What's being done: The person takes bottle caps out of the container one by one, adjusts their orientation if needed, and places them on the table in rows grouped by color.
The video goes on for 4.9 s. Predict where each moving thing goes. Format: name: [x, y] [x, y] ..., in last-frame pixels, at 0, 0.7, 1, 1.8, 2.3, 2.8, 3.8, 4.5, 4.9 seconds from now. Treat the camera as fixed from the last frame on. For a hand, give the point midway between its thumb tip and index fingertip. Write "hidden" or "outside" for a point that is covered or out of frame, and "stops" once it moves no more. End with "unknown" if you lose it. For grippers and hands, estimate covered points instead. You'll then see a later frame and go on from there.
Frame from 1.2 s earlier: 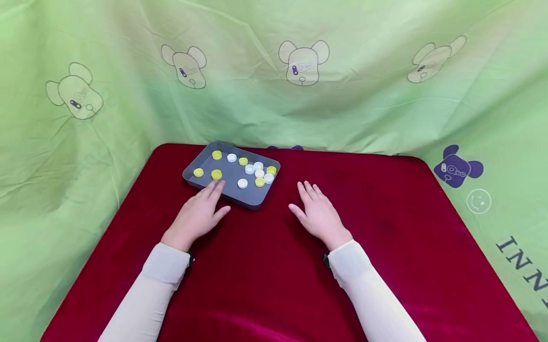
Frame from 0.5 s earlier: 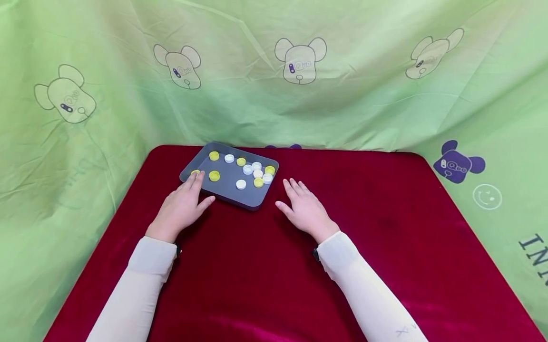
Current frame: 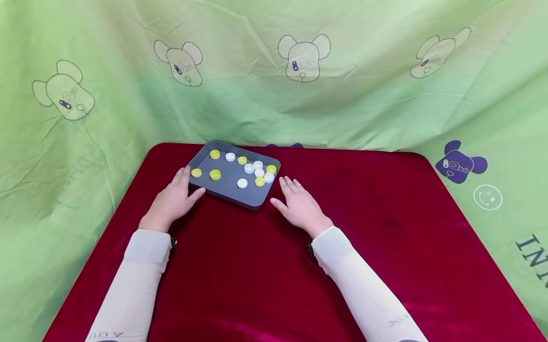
gray rectangular tray: [231, 175] [231, 175] [230, 176] [231, 175] [232, 176] [237, 178] [258, 182] [267, 186] [271, 187]
yellow bottle cap: [196, 173] [196, 173] [196, 173] [196, 173] [197, 175] [202, 178] [221, 187] [229, 193] [233, 195]
yellow bottle cap: [215, 175] [215, 175] [215, 175] [215, 175] [216, 177] [222, 179] [241, 186] [249, 190] [254, 193]
left hand: [198, 178] [187, 172] [187, 172] [192, 174] [195, 178] [201, 182] [221, 192] [231, 197] [236, 200]
right hand: [282, 191] [280, 183] [279, 180] [275, 181] [277, 182] [283, 183] [307, 184] [317, 185] [322, 187]

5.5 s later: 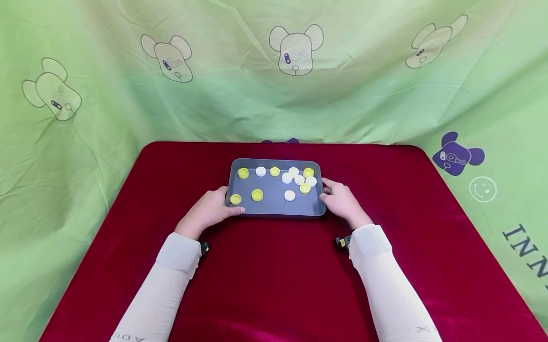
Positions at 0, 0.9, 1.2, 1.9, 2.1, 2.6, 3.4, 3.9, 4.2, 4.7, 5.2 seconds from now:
yellow bottle cap: [235, 199] [244, 199] [243, 199] [243, 199] [244, 198] [244, 198] [244, 198] [244, 198] [244, 198] [248, 198] [248, 200]
left hand: [243, 203] [254, 202] [252, 203] [249, 204] [250, 205] [250, 205] [244, 198] [255, 192] [260, 193] [253, 200] [251, 203]

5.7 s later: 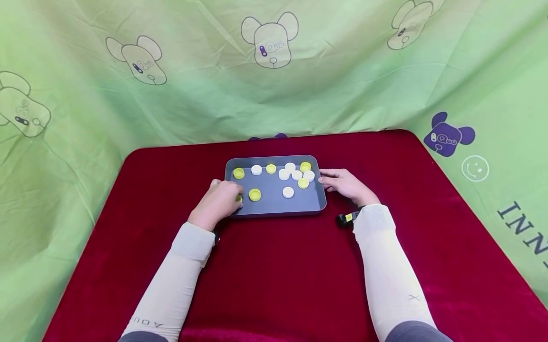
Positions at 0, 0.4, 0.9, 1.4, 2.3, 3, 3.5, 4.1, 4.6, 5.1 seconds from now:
yellow bottle cap: [239, 199] [238, 197] [238, 197] [236, 198] [230, 204] [224, 213] [218, 221] [217, 228] stops
left hand: [244, 203] [246, 203] [249, 201] [247, 201] [241, 206] [234, 216] [229, 222] [227, 231] stops

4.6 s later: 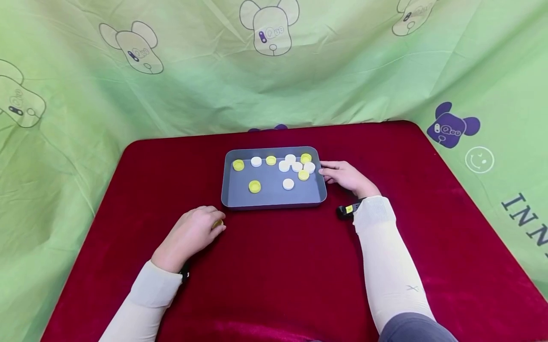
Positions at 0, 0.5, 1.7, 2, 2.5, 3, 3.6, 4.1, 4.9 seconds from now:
left hand: [227, 226] [226, 226] [226, 225] [223, 216] [227, 202] [241, 192] [251, 189] [255, 187] [261, 186]

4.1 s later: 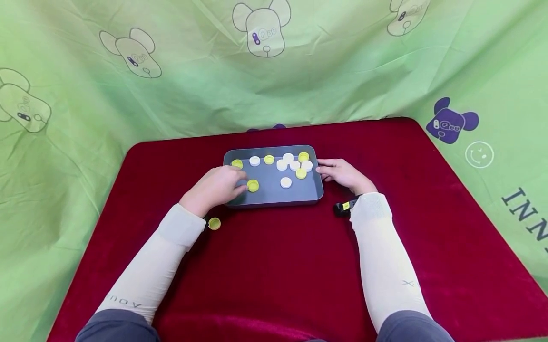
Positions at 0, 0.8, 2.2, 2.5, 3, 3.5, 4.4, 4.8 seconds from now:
yellow bottle cap: [253, 185] [253, 185] [253, 186] [253, 185] [251, 186] [248, 188] [242, 193] [237, 196]
left hand: [252, 186] [258, 185] [260, 189] [261, 189] [260, 189] [256, 189] [250, 193] [245, 197]

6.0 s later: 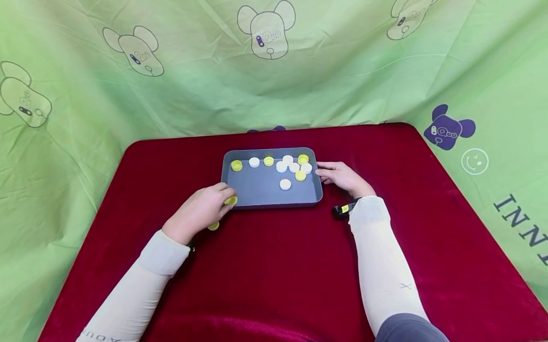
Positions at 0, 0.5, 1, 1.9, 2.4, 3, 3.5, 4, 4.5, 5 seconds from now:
yellow bottle cap: [231, 200] [230, 200] [230, 200] [227, 210] [226, 216] [228, 220] stops
left hand: [237, 203] [236, 203] [235, 202] [233, 213] [233, 218] [234, 221] stops

